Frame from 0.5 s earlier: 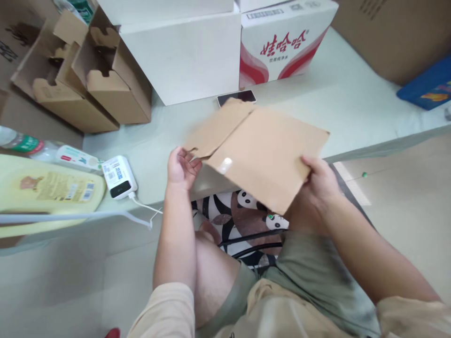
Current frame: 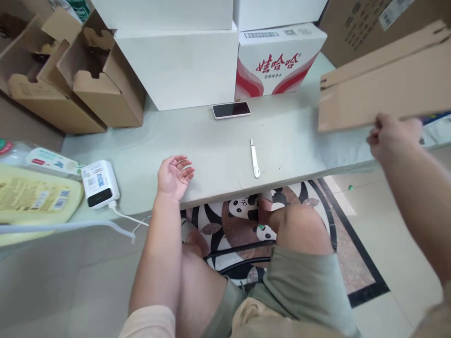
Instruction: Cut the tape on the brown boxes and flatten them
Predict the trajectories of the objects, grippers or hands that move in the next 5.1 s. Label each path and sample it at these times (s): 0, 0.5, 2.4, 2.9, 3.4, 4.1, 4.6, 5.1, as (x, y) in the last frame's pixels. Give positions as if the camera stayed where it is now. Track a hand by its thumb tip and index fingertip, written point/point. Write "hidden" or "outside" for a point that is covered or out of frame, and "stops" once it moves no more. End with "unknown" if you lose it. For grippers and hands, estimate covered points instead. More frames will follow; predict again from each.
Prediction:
flattened brown cardboard box: (384, 84) (313, 60) (313, 60) hidden hidden hidden hidden hidden
taped brown cardboard box: (106, 80) (106, 80) (223, 152) (201, 157) (200, 165) (205, 163) (185, 155) (174, 116)
left hand: (175, 155)/(183, 158) (171, 153)/(180, 158) (113, 162)/(149, 153) (143, 152)/(156, 151) (145, 153)/(156, 155) (167, 148)/(166, 139) (140, 150)/(145, 143) (158, 152)/(175, 156)

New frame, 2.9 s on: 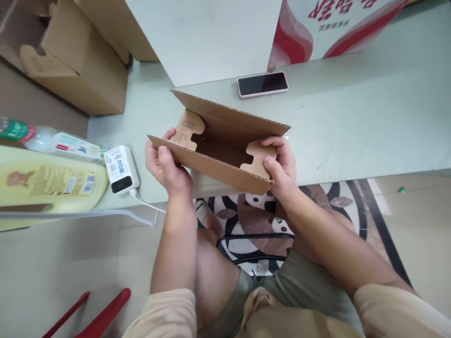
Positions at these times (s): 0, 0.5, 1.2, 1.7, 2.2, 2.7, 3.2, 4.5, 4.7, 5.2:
taped brown cardboard box: (220, 146) (219, 155) (225, 152) (208, 141) (196, 97) (232, 116) (215, 136) (213, 139) stops
white utility knife: (286, 130) (286, 130) (286, 130) (286, 130) (286, 130) (286, 130) (286, 130) (286, 130) (287, 149) (288, 142)
left hand: (155, 145)/(170, 142) (156, 148)/(171, 147) (182, 140)/(181, 127) (153, 139)/(158, 131) (173, 142)/(192, 145) (203, 150)/(214, 162) (190, 153)/(193, 131) (195, 159)/(198, 145) stops
right hand: (263, 158)/(260, 146) (269, 160)/(261, 142) (261, 170)/(253, 154) (275, 153)/(267, 129) (246, 178)/(239, 139) (264, 173)/(252, 139) (243, 179)/(235, 160) (267, 153)/(261, 142) (281, 155)/(285, 142) (291, 145)/(278, 128)

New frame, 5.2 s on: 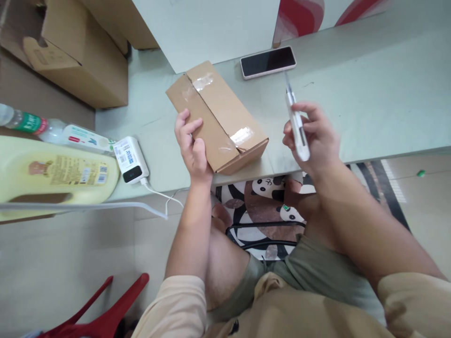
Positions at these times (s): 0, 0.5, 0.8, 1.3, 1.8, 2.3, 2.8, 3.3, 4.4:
white utility knife: (296, 120) (299, 167) (276, 188) (268, 189) (270, 192) (264, 192) (269, 191) (281, 190) (278, 195)
right hand: (300, 123)/(285, 106) (290, 162)/(282, 154) (264, 181)/(256, 183) (255, 190)/(249, 186) (255, 189)/(253, 196) (251, 189)/(250, 196) (256, 186)/(251, 192) (266, 183)/(259, 192) (260, 184)/(257, 191)

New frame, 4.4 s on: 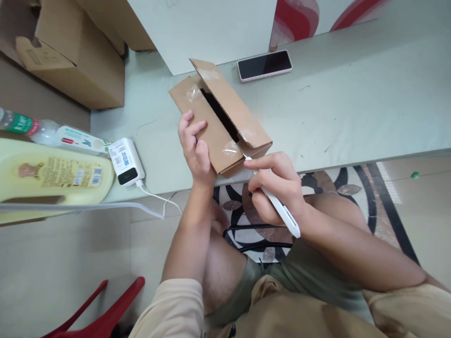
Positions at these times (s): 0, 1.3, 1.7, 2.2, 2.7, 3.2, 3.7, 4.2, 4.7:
taped brown cardboard box: (221, 118) (220, 117) (217, 119) (216, 120) (209, 110) (227, 108) (230, 111) stops
white utility knife: (273, 199) (271, 148) (270, 148) (279, 145) stops
left hand: (200, 144)/(205, 130) (196, 145)/(202, 127) (198, 146)/(201, 129) (194, 147)/(196, 132) (165, 134)/(181, 132) (175, 133)/(185, 134) (175, 130)/(185, 137) unknown
right hand: (257, 188)/(253, 195) (264, 148)/(261, 138) (267, 150)/(259, 129) (261, 147)/(252, 145) (258, 156)/(250, 150) (261, 147)/(260, 124) (263, 144)/(262, 134) (265, 143)/(264, 141) (265, 144)/(266, 144)

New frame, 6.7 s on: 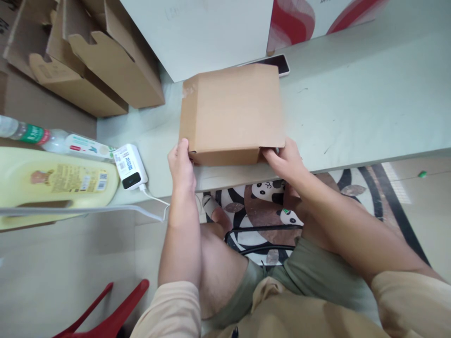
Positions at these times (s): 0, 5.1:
taped brown cardboard box: (231, 114) outside
left hand: (183, 135)/(186, 150) (207, 144)/(212, 146)
right hand: (263, 148)/(265, 150) outside

